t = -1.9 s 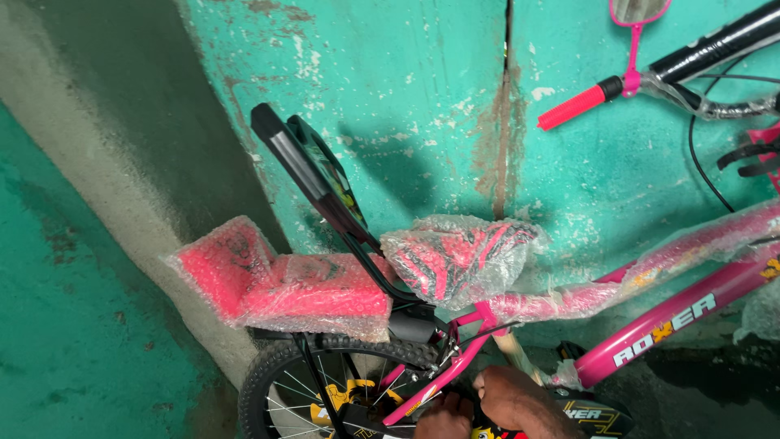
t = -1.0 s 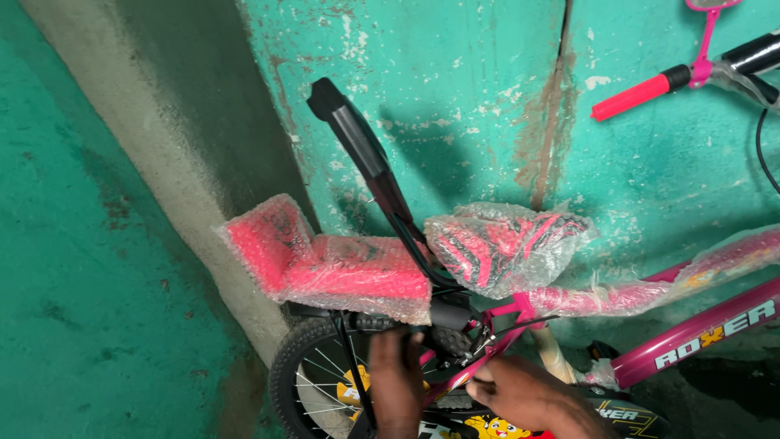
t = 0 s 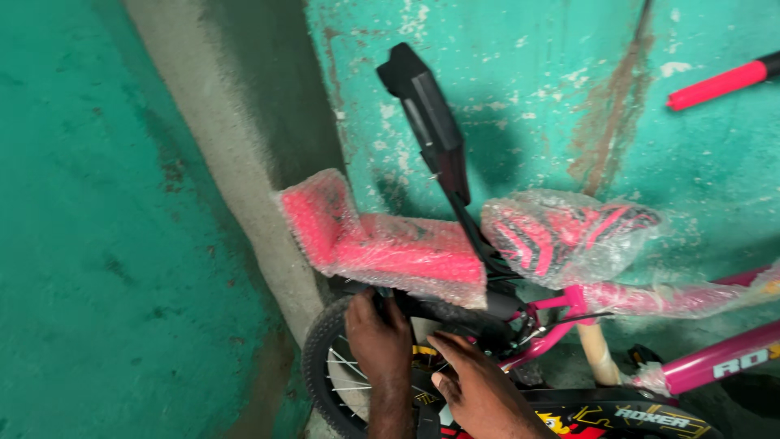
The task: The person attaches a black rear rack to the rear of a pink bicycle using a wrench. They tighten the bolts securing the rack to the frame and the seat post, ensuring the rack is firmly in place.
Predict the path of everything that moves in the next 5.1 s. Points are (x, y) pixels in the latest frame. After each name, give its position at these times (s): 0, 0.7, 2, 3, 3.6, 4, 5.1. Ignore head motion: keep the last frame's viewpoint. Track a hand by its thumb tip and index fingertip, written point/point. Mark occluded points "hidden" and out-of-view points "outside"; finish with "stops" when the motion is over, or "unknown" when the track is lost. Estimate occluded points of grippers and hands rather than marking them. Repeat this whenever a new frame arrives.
pink bicycle: (576, 302) (576, 302) (576, 302) (576, 302) (581, 302) (607, 306) (566, 306)
dark blue cloth: (385, 299) (378, 291) (393, 360) (390, 343) (380, 326) (396, 287) (444, 357)
left hand: (390, 298)/(375, 293) (378, 290)/(380, 300) (406, 362)/(394, 355) (392, 331)/(401, 345) (385, 318)/(396, 337) (407, 284)/(409, 310) (459, 368)/(438, 357)
right hand: (436, 379)/(432, 335) (415, 344)/(398, 290) (413, 377)/(401, 336) (518, 391)/(522, 389) (577, 342)/(576, 332) (592, 342)/(592, 334) (530, 385)/(535, 363)

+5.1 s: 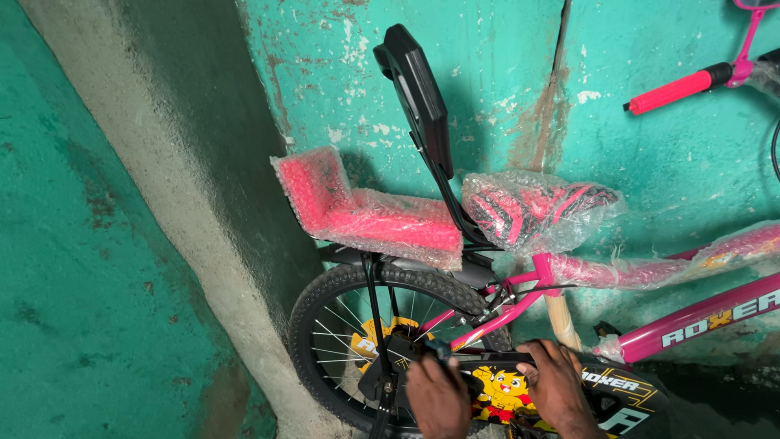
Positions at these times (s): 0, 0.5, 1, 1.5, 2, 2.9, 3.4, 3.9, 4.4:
dark blue cloth: (436, 352) (443, 361) (449, 369) (411, 352) (412, 353) (417, 342) (407, 367) (478, 383) (426, 368)
left hand: (451, 361)/(430, 354) (488, 408)/(489, 377) (459, 401)/(451, 376) (402, 353)/(397, 345) (405, 364)/(394, 347) (433, 362)/(415, 350) (416, 376)/(401, 361) (488, 397)/(482, 390) (433, 388)/(418, 367)
right hand: (519, 365)/(521, 344) (519, 367)/(517, 344) (482, 400)/(477, 367) (464, 414)/(480, 369) (447, 411)/(441, 374) (458, 415)/(447, 390) (496, 391)/(480, 363) (493, 376)/(502, 361) (486, 376)/(492, 359)

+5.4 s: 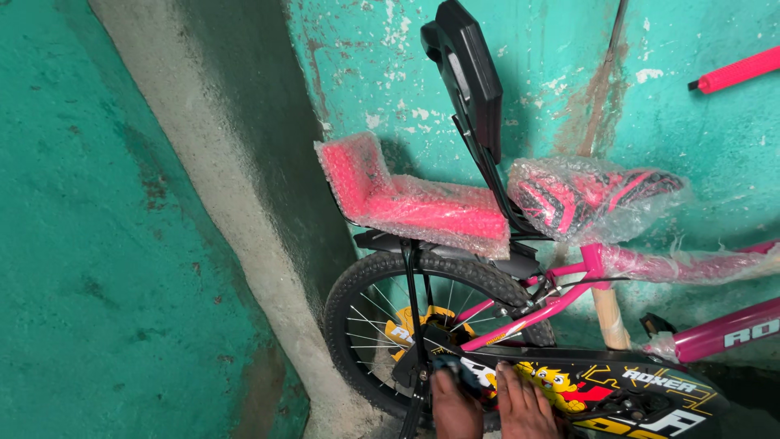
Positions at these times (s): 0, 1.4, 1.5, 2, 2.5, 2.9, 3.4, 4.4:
dark blue cloth: (448, 367) (510, 395) (519, 398) (491, 408) (504, 395) (491, 406) (462, 392) (446, 381)
left hand: (463, 387)/(445, 365) (470, 360)/(461, 364) (467, 359)/(456, 364) (471, 361)/(458, 366) (474, 361)/(461, 366) (474, 361)/(460, 366) (474, 382)/(448, 371) (456, 377)/(436, 374)
right hand: (505, 406)/(502, 365) (517, 394)/(510, 371) (527, 402)/(523, 386) (496, 405)/(499, 406) (499, 403)/(494, 405) (475, 409)/(472, 407) (470, 407)/(466, 409) (486, 392)/(482, 398)

